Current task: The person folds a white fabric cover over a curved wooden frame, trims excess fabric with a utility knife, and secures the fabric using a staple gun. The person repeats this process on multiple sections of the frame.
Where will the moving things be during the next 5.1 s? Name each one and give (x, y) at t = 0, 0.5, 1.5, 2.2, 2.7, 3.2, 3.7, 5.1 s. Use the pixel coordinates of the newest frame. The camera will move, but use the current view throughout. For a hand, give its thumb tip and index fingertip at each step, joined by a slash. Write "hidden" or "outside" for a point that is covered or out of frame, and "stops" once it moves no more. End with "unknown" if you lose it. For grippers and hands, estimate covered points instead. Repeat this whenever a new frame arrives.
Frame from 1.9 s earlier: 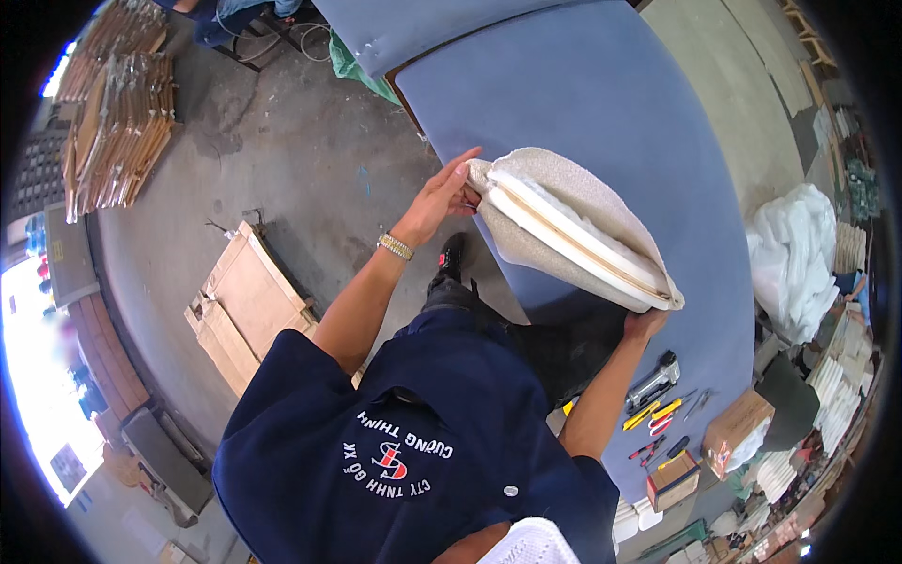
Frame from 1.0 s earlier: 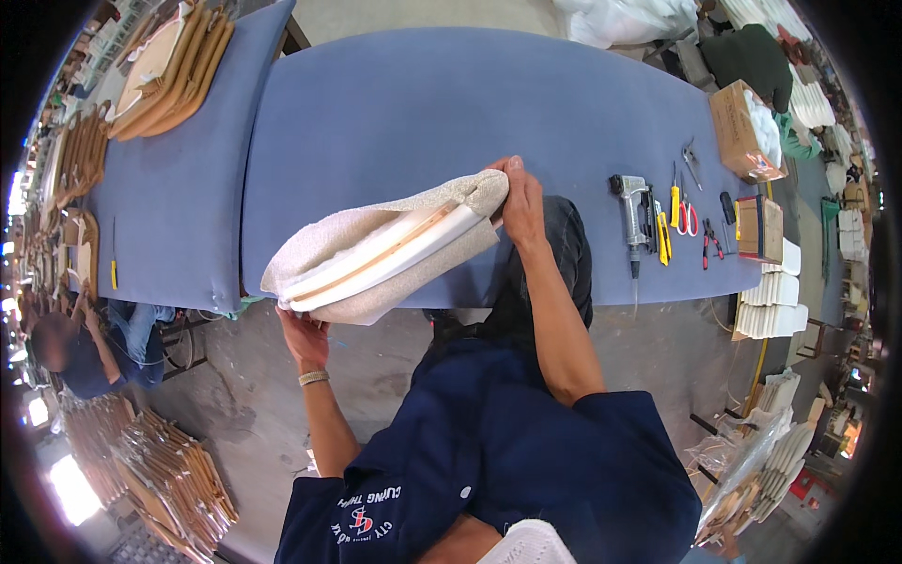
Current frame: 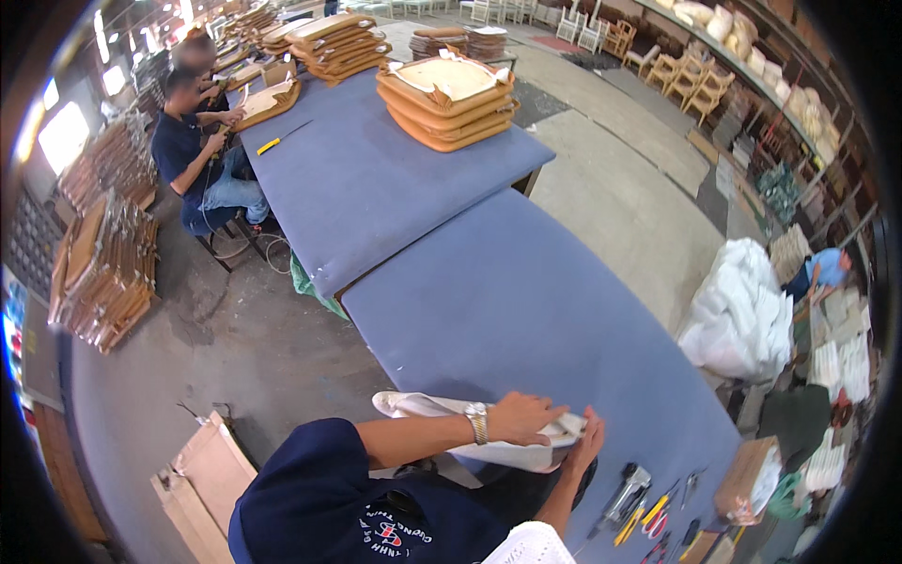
curved padded wooden panel with fabric cover: (479, 434) (515, 450) (519, 375) (572, 391) (558, 390) (562, 403) (558, 397) (568, 391)
left hand: (547, 444)/(558, 414) (572, 425)/(560, 419) (445, 386)/(437, 381) (518, 446)/(505, 419) (496, 437)/(486, 399) (492, 453)/(491, 413) (496, 447)/(491, 406) (483, 443)/(490, 415)
right hand: (595, 418)/(585, 412) (600, 460)/(588, 443) (544, 380)/(532, 362) (543, 435)/(530, 418) (510, 444)/(512, 434) (516, 430)/(524, 426) (507, 439)/(517, 432) (495, 418)/(506, 431)

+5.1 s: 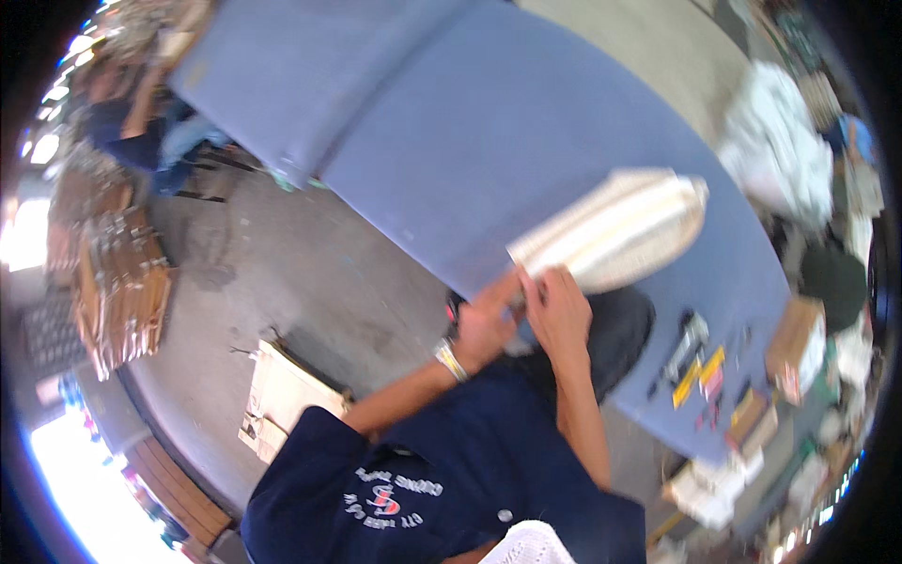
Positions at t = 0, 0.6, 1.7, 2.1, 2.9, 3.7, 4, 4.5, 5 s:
curved padded wooden panel with fabric cover: (610, 231) (603, 218) (596, 232) (597, 228) (595, 206) (605, 236) (600, 238) (604, 232) (605, 233)
silver pneumatic staple gun: (682, 350) (682, 350) (682, 350) (682, 350) (682, 350) (683, 342) (682, 332) (671, 311) (601, 313)
left hand: (518, 306)/(519, 272) (516, 292)/(511, 252) (522, 313)/(504, 273) (519, 307)/(518, 269) (502, 273)/(497, 251) (520, 293)/(510, 257) (531, 301)/(518, 262) (532, 289)/(523, 250) (534, 295)/(523, 252)
right hand: (525, 277)/(542, 290) (515, 268)/(530, 276) (534, 289)/(544, 300) (532, 287)/(542, 298) (511, 276)/(518, 278) (674, 342)/(691, 342) (671, 340)/(686, 344) (648, 327)/(656, 326) (574, 332)/(581, 316)

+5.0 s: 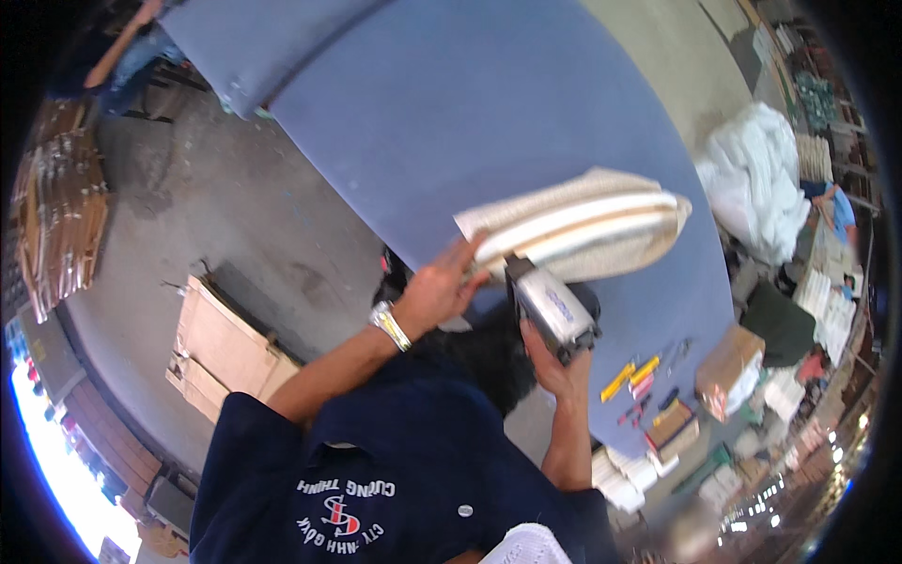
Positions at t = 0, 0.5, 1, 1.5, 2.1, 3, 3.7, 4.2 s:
curved padded wooden panel with fabric cover: (578, 230) (574, 231) (571, 234) (571, 234) (571, 245) (571, 244) (575, 232) (515, 215)
silver pneumatic staple gun: (552, 310) (529, 317) (514, 319) (499, 334) (507, 332) (494, 337) (617, 362) (584, 351)
left hand: (485, 276)/(483, 229) (478, 278)/(475, 223) (470, 294)/(482, 229) (468, 301)/(485, 231) (462, 305)/(489, 243) (464, 303)/(477, 242) (484, 288)/(479, 233) (403, 232)/(405, 206)
right hand: (521, 326)/(531, 309) (504, 342)/(515, 316) (498, 339)/(506, 312) (484, 362)/(502, 313) (493, 349)/(503, 320) (477, 359)/(490, 319) (600, 359)/(619, 355) (616, 375)/(632, 367)

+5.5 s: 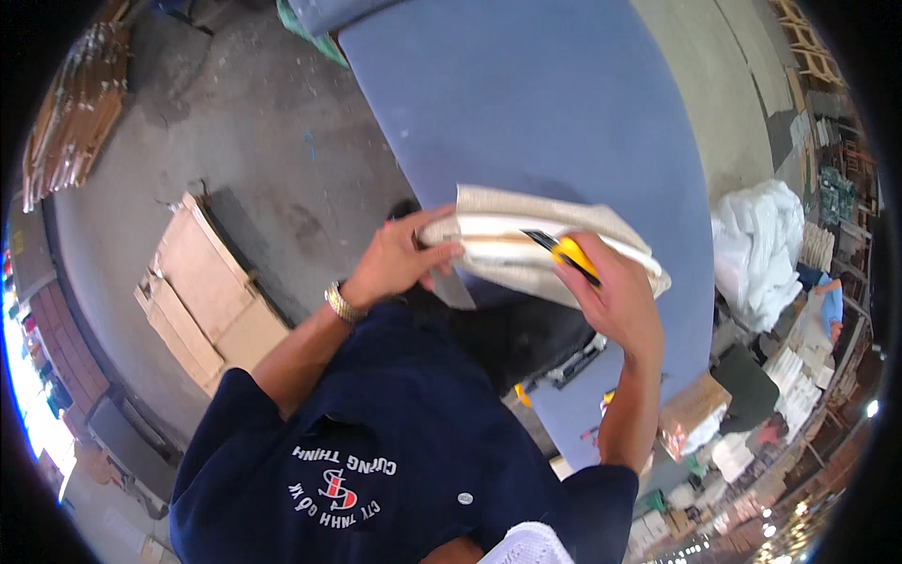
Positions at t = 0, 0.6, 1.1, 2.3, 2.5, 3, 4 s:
curved padded wooden panel with fabric cover: (543, 247) (538, 242) (536, 243) (544, 256) (548, 253) (532, 235) (567, 270)
yellow utility knife: (569, 255) (485, 226) (479, 225) (468, 244) (508, 249) (598, 260) (608, 312)
left hand: (454, 249)/(452, 213) (464, 254)/(459, 211) (459, 259)/(454, 214) (448, 268)/(463, 215) (455, 261)/(474, 212) (456, 201)/(470, 156) (582, 221)/(586, 246)
right hand: (559, 270)/(565, 245) (514, 240)/(510, 226) (508, 239)/(499, 227) (464, 251)/(487, 249) (489, 254)/(504, 262) (568, 281)/(602, 241) (591, 284)/(577, 288)

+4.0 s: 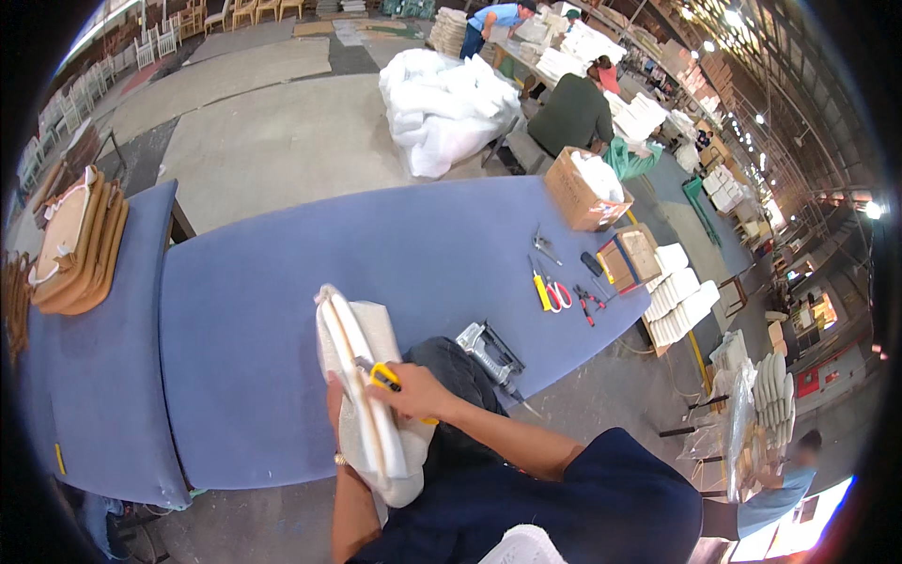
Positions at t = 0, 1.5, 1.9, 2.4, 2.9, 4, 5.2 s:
curved padded wooden panel with fabric cover: (366, 395) (387, 345) (387, 343) (386, 342) (388, 344) (390, 350) (384, 359)
yellow utility knife: (386, 379) (459, 294) (409, 309) (404, 311) (402, 315) (402, 320) (447, 306)
left hand: (328, 378)/(357, 364) (359, 281)/(356, 282) (359, 285)/(356, 287) (361, 286)/(357, 287) (362, 286)/(358, 288) (359, 284)/(355, 289) (354, 282)/(350, 283)
right hand: (367, 388)/(384, 386) (448, 277)/(428, 267) (393, 285)/(391, 268) (388, 290)/(383, 267) (388, 294)/(385, 271) (386, 301)/(385, 276) (430, 284)/(431, 274)

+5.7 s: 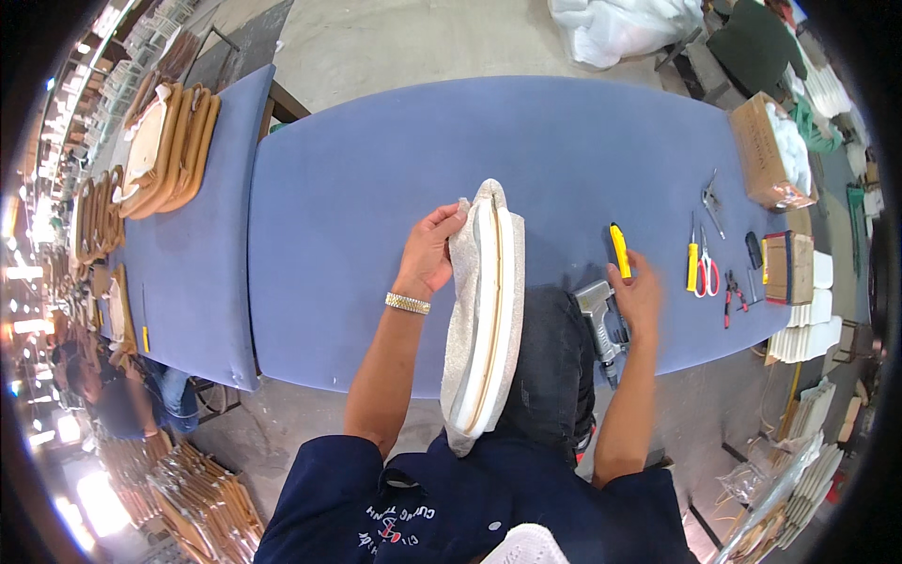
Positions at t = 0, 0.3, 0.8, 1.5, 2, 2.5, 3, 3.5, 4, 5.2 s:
curved padded wooden panel with fabric cover: (485, 316) (483, 322) (468, 321) (428, 320) (490, 352) (491, 347) (485, 361) (483, 348) (483, 348) (470, 310)
left hand: (461, 208)/(467, 203) (481, 220)/(481, 209) (488, 247)/(442, 194) (443, 295)/(425, 238) (539, 332)/(522, 266) (544, 270)/(538, 254) (547, 270)/(546, 258) (555, 336)/(556, 292) (543, 353)/(547, 294) (481, 296)/(496, 232)
right hand: (610, 268)/(628, 255) (527, 244)/(529, 223) (636, 339)/(636, 338) (690, 390)/(685, 391) (550, 293)/(548, 256) (559, 254)/(562, 249) (564, 260)/(570, 254) (589, 296)/(581, 287) (554, 298)/(562, 315) (505, 261)/(502, 275)

